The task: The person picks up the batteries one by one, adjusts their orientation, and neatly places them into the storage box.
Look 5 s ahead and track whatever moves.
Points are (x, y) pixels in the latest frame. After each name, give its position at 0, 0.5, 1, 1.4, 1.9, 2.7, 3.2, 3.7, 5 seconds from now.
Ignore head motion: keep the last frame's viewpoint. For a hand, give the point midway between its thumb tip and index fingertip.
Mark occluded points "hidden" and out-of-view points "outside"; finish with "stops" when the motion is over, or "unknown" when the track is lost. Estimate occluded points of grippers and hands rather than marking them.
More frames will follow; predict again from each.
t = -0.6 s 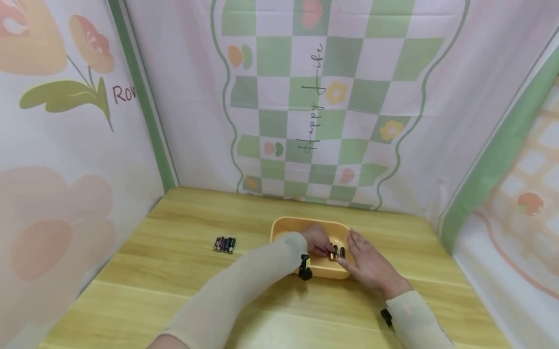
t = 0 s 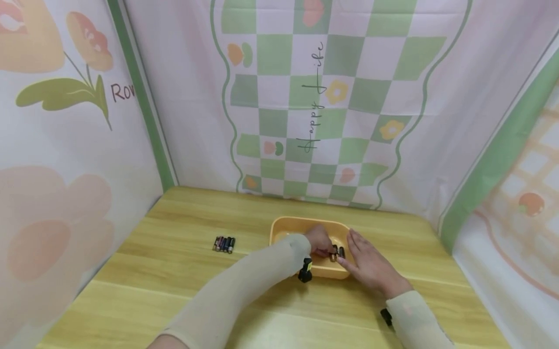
left hand: (343, 252) (342, 249) (340, 242) (331, 238) (311, 233) (283, 229) (267, 226) (250, 229) (228, 234)

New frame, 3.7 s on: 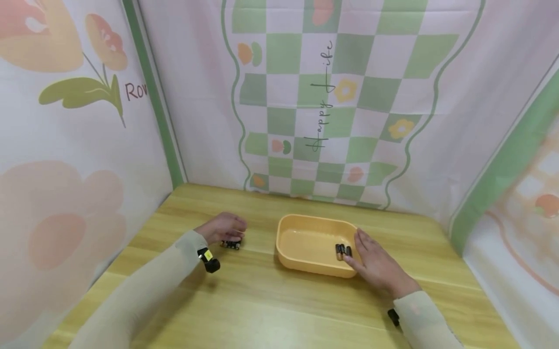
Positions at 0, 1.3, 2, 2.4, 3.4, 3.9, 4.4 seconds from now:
black and copper battery: (224, 240) (224, 240) (221, 240) (219, 238) (218, 233) (224, 225) (225, 223)
left hand: (257, 226) (235, 231) (233, 235) (233, 236) (232, 231) (237, 222) (238, 219)

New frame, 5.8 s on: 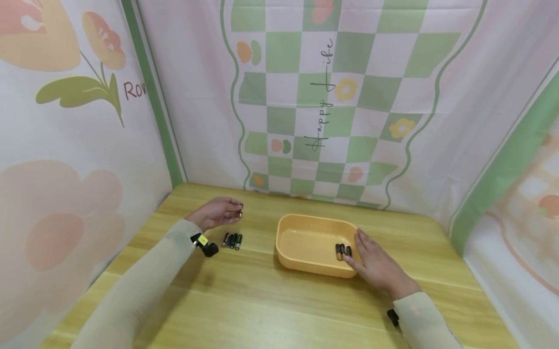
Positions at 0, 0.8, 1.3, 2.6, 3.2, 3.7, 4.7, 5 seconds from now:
black and copper battery: (241, 210) (256, 207) (264, 207) (293, 217) (303, 223) (309, 227) (327, 239) (329, 243)
left hand: (253, 206) (269, 203) (277, 203) (307, 213) (317, 219) (323, 224) (342, 235) (344, 241)

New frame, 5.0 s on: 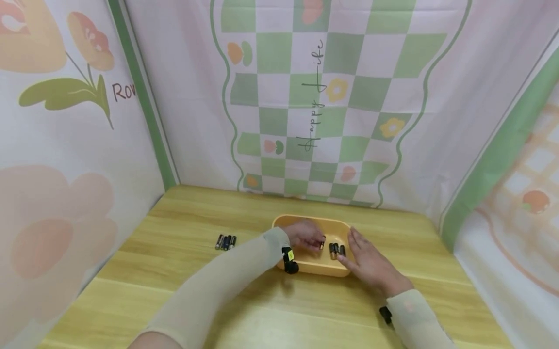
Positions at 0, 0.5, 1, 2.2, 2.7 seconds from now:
black and copper battery: (322, 242) (326, 250) (329, 251) stops

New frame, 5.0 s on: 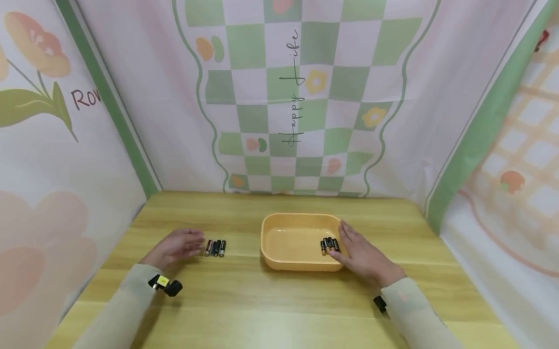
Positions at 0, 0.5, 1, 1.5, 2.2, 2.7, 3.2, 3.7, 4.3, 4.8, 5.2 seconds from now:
pink and black battery: (209, 247) (209, 247) (209, 248) (207, 247) (203, 246) (202, 243) (193, 233) (201, 231) (211, 227) (221, 223) (225, 220)
left hand: (214, 235) (215, 238) (220, 242) (220, 244) (216, 244) (215, 239) (205, 230) (214, 227) (225, 223) (233, 219) (238, 217)

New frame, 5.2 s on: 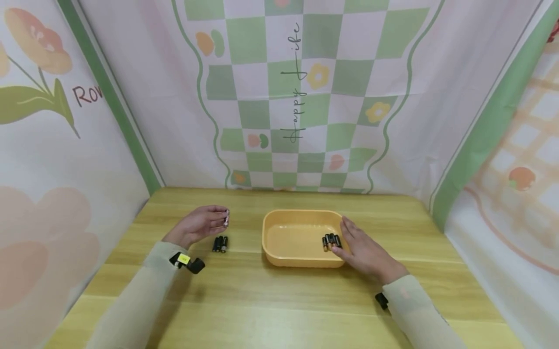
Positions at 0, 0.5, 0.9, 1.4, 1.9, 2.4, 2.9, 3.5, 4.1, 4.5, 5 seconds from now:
pink and black battery: (226, 217) (236, 215) (245, 215) (259, 217) (274, 218) (294, 216) (308, 213) (315, 223) (319, 234) (320, 241) (321, 242)
left hand: (239, 213) (248, 211) (258, 211) (272, 212) (288, 212) (308, 210) (322, 210) (330, 220) (332, 232) (334, 235) (334, 238)

